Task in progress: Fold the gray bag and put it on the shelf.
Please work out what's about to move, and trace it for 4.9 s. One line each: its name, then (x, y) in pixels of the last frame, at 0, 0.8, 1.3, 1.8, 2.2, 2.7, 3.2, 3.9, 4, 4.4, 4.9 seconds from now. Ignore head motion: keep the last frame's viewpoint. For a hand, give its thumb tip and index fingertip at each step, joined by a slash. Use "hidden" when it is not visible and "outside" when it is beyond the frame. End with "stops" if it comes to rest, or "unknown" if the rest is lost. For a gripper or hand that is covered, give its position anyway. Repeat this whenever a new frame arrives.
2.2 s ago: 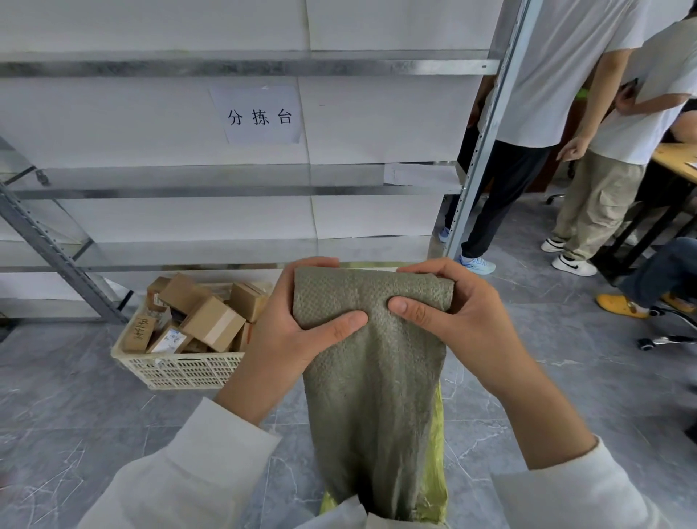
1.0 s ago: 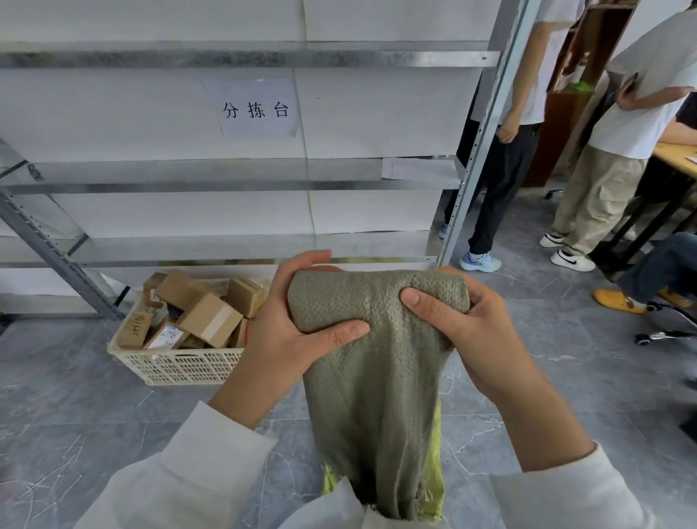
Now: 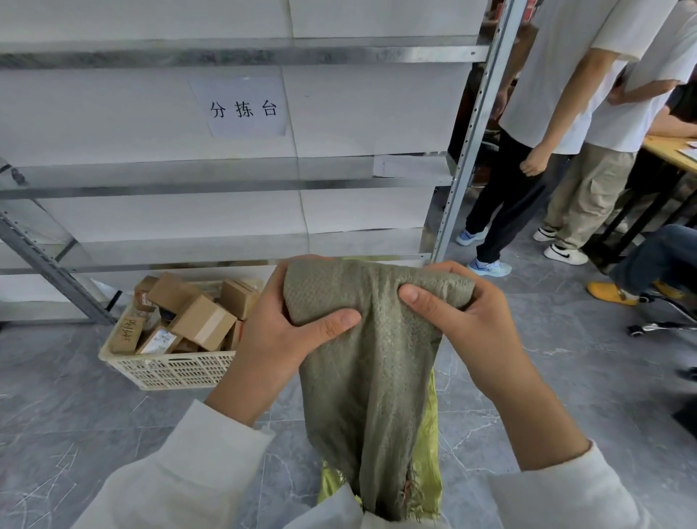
gray woven bag: (370, 360) (387, 372) (378, 376) (368, 374) (379, 342) (362, 320) (379, 318) (373, 356) (371, 356) (382, 343) (382, 358)
left hand: (355, 311)/(325, 262) (349, 296)/(338, 275) (364, 319)/(325, 265) (343, 297)/(324, 264) (404, 377)/(402, 320) (377, 352)/(369, 309) (362, 392)/(362, 374) (342, 312)/(313, 257) (345, 317)/(312, 237) (342, 318)/(333, 266) (339, 308)/(336, 287)
right hand: (407, 292)/(410, 283) (409, 314)/(426, 260) (416, 295)/(415, 275) (399, 324)/(418, 273) (404, 283)/(416, 257) (401, 272)/(396, 262) (431, 253)/(436, 244) (421, 284)/(412, 282) (420, 283)/(407, 283) (401, 332)/(402, 279) (409, 327)/(423, 277)

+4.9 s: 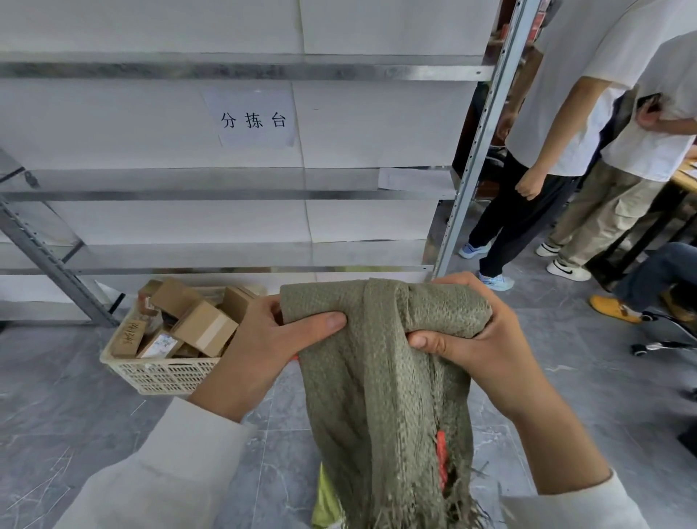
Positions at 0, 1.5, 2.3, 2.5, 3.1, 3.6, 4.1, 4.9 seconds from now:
gray woven bag: (384, 371) (366, 333) (369, 314) (358, 306) (366, 312) (379, 293) (367, 293) (378, 288)
left hand: (344, 320)/(341, 299) (364, 340)/(337, 290) (369, 326)/(316, 260) (346, 306)/(307, 252) (351, 312)/(336, 282) (357, 351)/(350, 285) (375, 307)/(338, 265) (350, 282)/(363, 291)
right hand: (413, 341)/(426, 292) (384, 351)/(415, 286) (397, 310)/(385, 292) (370, 349)/(371, 298) (384, 336)/(402, 273) (396, 312)/(394, 294) (391, 331)/(400, 274) (375, 315)/(434, 251)

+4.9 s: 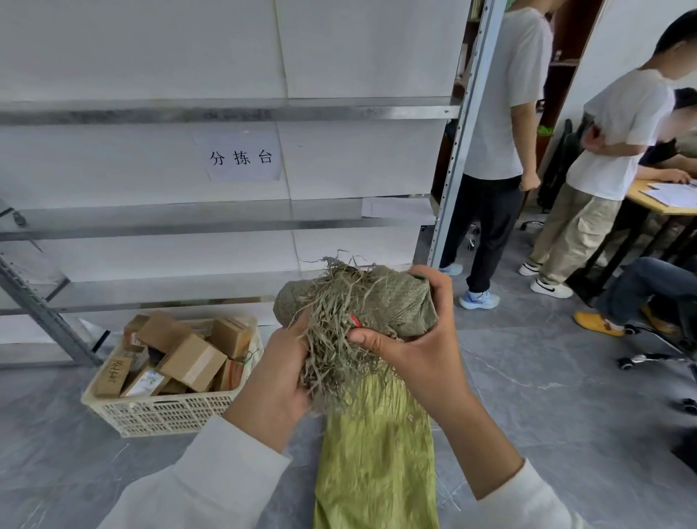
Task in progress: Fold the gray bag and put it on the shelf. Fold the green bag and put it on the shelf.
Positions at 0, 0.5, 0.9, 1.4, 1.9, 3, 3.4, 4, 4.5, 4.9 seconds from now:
gray woven bag: (356, 309) (378, 321) (369, 325) (345, 301) (327, 217) (321, 190) (325, 197) stops
left hand: (330, 304)/(343, 312) (350, 346)/(381, 296) (380, 353)/(371, 306) (356, 277)/(359, 273) (326, 229)/(326, 214) (322, 208)/(323, 194) (318, 203)/(317, 193) (348, 293)/(341, 277) (333, 412)/(329, 397) (348, 504)/(344, 489)
right hand: (352, 333)/(403, 273) (360, 327)/(393, 285) (369, 300)/(379, 298) (363, 291)/(365, 262) (322, 227)/(327, 211) (331, 211)/(330, 190) (338, 215)/(343, 199) (366, 284)/(372, 263) (378, 412)/(380, 389) (386, 489)/(387, 467)

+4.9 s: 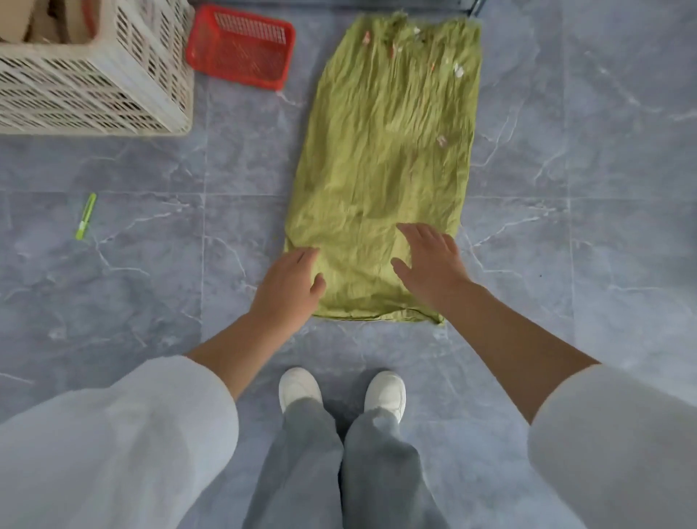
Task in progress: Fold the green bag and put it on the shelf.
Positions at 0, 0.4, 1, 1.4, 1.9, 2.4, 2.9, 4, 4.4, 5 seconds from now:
green woven bag: (383, 175) (383, 175) (376, 196) (404, 170) hidden hidden hidden hidden hidden hidden
left hand: (319, 272)/(315, 247) (323, 318)/(327, 297) (308, 284)/(293, 295) (248, 53)/(221, 75) unknown
right hand: (395, 256)/(402, 220) (386, 327)/(391, 297) (415, 283)/(412, 284) (567, 114)/(603, 125) unknown

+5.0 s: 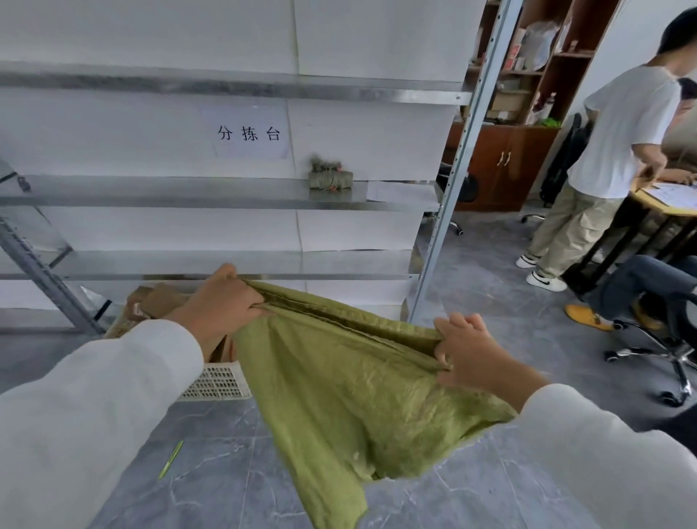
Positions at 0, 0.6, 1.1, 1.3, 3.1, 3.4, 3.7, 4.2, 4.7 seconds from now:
green woven bag: (348, 393) (301, 401) (303, 409) (326, 414) (316, 394) (324, 364) (329, 370) (337, 380) (300, 385)
left hand: (274, 305)/(246, 317) (179, 336)/(194, 335) (178, 343)/(174, 301) (195, 344)/(204, 338) unknown
right hand: (431, 376)/(440, 367) (393, 365)/(399, 371) (411, 356)/(393, 344) (429, 341)/(406, 314) (434, 366)/(411, 357) (426, 322)/(422, 307) unknown

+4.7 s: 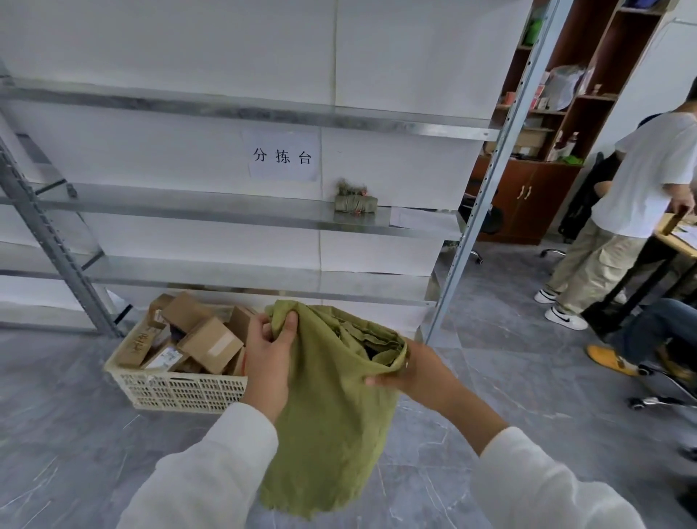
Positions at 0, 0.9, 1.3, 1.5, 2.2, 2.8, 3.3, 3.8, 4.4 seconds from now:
green woven bag: (330, 404) (344, 396) (340, 402) (338, 401) (356, 408) (361, 461) (366, 470) (351, 449) (374, 443)
left hand: (293, 312)/(286, 315) (274, 297)/(296, 287) (332, 285)/(343, 285) (347, 290)/(348, 280) (372, 330)/(354, 309) (384, 415)/(367, 392) (393, 403)/(383, 384) (353, 377)/(366, 366) (359, 376)/(358, 353)
right hand: (363, 383)/(367, 342) (378, 316)/(356, 299) (330, 309)/(325, 299) (374, 299)/(365, 304) (386, 318)/(377, 339) (382, 370)/(387, 387) (390, 356)/(387, 361) (383, 346)/(390, 369) (391, 326)/(396, 289)

